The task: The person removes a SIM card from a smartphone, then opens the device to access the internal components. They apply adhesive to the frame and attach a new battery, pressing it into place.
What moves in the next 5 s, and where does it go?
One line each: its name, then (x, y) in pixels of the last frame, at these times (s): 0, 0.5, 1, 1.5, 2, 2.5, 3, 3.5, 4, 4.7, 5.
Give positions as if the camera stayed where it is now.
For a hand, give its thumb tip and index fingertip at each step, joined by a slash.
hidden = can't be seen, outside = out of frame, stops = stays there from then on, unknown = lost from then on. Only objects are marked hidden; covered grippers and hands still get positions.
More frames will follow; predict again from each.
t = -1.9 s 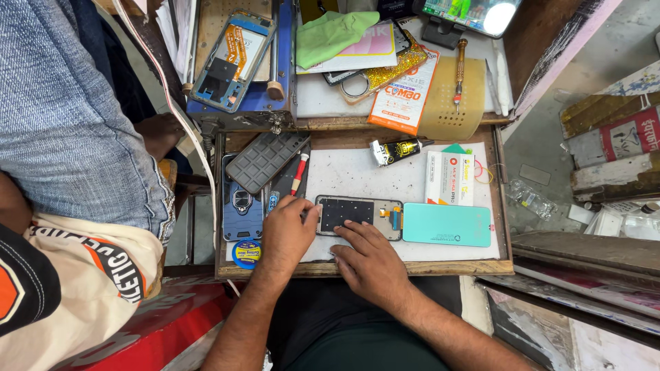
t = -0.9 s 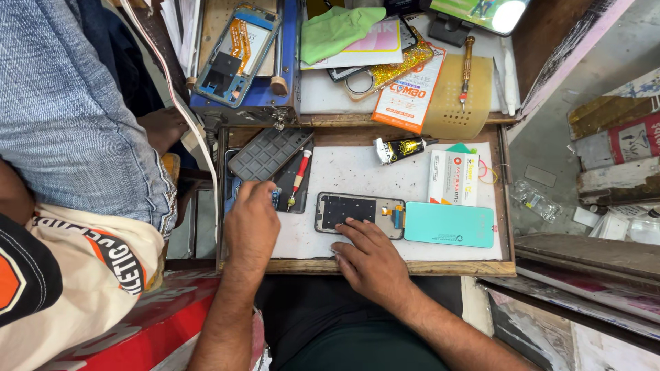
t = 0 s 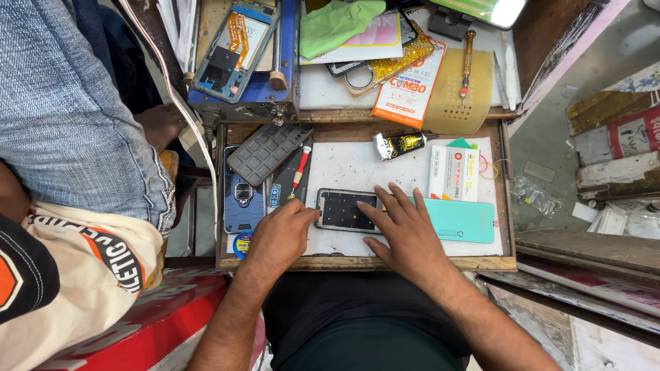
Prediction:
left hand: (310, 220)/(317, 214) (311, 221)/(318, 215) (307, 219)/(315, 222) (310, 220)/(316, 220) (310, 220)/(316, 220) (308, 217)/(313, 214) (304, 218)/(312, 213) (307, 219)/(312, 215) (313, 223)/(315, 217) (346, 232)/(354, 222) (302, 230)/(306, 224)

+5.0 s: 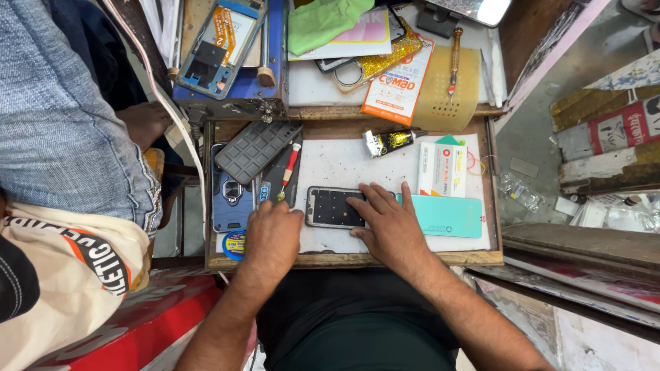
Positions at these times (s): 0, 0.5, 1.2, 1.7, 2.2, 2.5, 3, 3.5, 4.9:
old phone screen with blue back and orange flex cable: (222, 47) (222, 47) (222, 47) (229, 44) (220, 43) (225, 125) (238, 162) (240, 164) (240, 167)
left hand: (292, 228)/(297, 222) (271, 181)/(263, 179) (256, 109)/(245, 114) (247, 97)/(232, 65) (233, 79)/(230, 53) (201, 148)/(199, 135) (211, 167)/(216, 160) (229, 187)/(194, 165) (358, 142)/(349, 127)
right hand: (353, 235)/(352, 200) (340, 243)/(326, 221) (353, 233)/(350, 225) (342, 243)/(342, 243) (347, 248)/(347, 248) (350, 252)/(349, 253) (352, 256)/(352, 256) (350, 259)/(350, 256) (359, 251)/(360, 241)

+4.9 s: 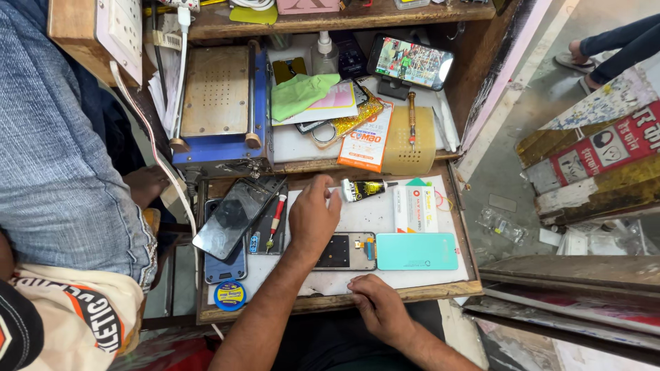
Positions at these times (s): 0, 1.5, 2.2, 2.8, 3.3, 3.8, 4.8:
black and yellow glue tube: (363, 190) (274, 275) (309, 263) (317, 243) (351, 243) (352, 244) (343, 244)
left hand: (341, 190)/(331, 177) (258, 259)/(277, 266) (291, 243)/(308, 255) (312, 251)/(312, 229) (339, 255)/(343, 235) (341, 258)/(343, 238) (332, 258)/(331, 241)
right hand: (350, 295)/(349, 283) (358, 287)/(357, 281) (351, 289)/(342, 280) (340, 291)/(332, 281) (348, 293)/(342, 271) stops

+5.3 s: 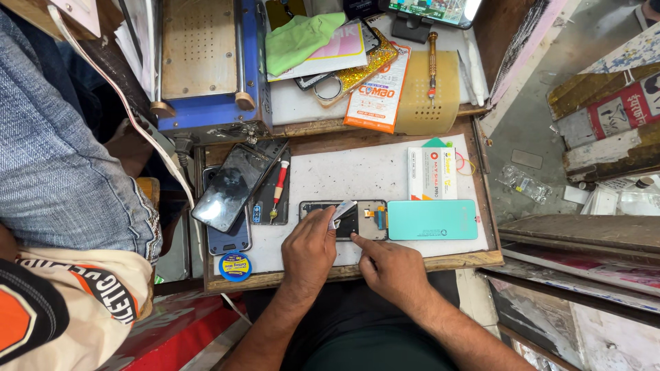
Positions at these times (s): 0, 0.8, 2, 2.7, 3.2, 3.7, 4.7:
black and yellow glue tube: (342, 211) (333, 212) (327, 210) (315, 210) (300, 209) (293, 211) (348, 228)
left hand: (333, 224)/(329, 208) (327, 226)/(322, 208) (320, 228)/(314, 208) (309, 224)/(302, 208) (293, 224)/(286, 208) (286, 225)/(277, 210) (341, 232)/(339, 216)
right hand: (365, 255)/(355, 235) (371, 253)/(359, 234) (370, 255)/(358, 234) (371, 254)/(359, 234) (372, 254)/(360, 232) (370, 251)/(358, 231) (380, 289)/(366, 288)

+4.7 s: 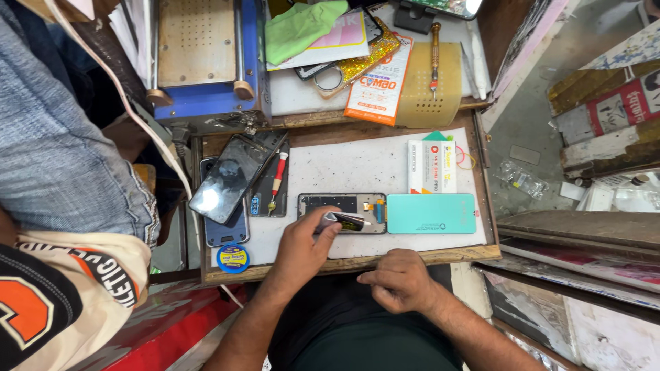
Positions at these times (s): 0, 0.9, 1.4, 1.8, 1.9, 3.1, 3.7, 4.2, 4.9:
black and yellow glue tube: (346, 221) (359, 226) (354, 227) (343, 227) (341, 227) (309, 229) (289, 229) (292, 224) (293, 217)
left hand: (339, 225)/(337, 209) (352, 228)/(351, 213) (346, 227)/(346, 214) (335, 228)/(335, 215) (334, 228)/(333, 214) (298, 231)/(300, 214) (282, 229)/(282, 213) (281, 221)/(285, 208) (281, 214)/(286, 199)

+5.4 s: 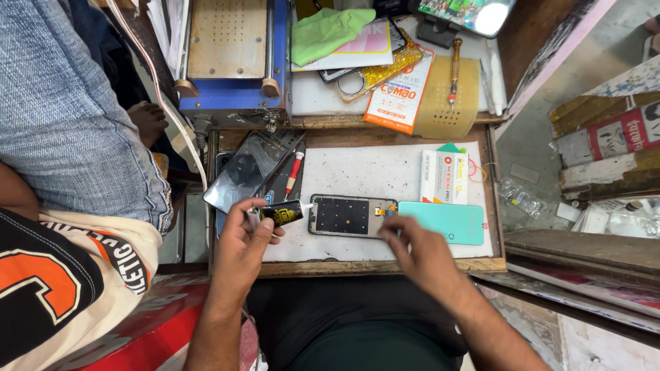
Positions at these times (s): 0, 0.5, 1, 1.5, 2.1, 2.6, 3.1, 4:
black and yellow glue tube: (280, 213) (298, 228) (295, 242) (292, 241) (292, 241) (289, 243) (299, 251) (372, 215)
new phone screen with teal back and black front: (441, 223) (441, 223) (435, 221) (427, 224) (397, 172) (386, 161) (383, 158) (377, 157)
left hand: (270, 220)/(267, 201) (290, 228)/(291, 217) (287, 239)/(265, 224) (429, 257)/(436, 238) (385, 190)/(378, 184) (281, 231)/(263, 228) (290, 229)/(290, 215) (349, 233)/(362, 211)
right hand: (385, 238)/(386, 225) (393, 162)/(392, 146) (434, 249)/(425, 197) (437, 245)/(427, 193) (412, 181)/(398, 157) (388, 158)/(380, 146) (386, 156)/(377, 146) (376, 158)/(366, 151)

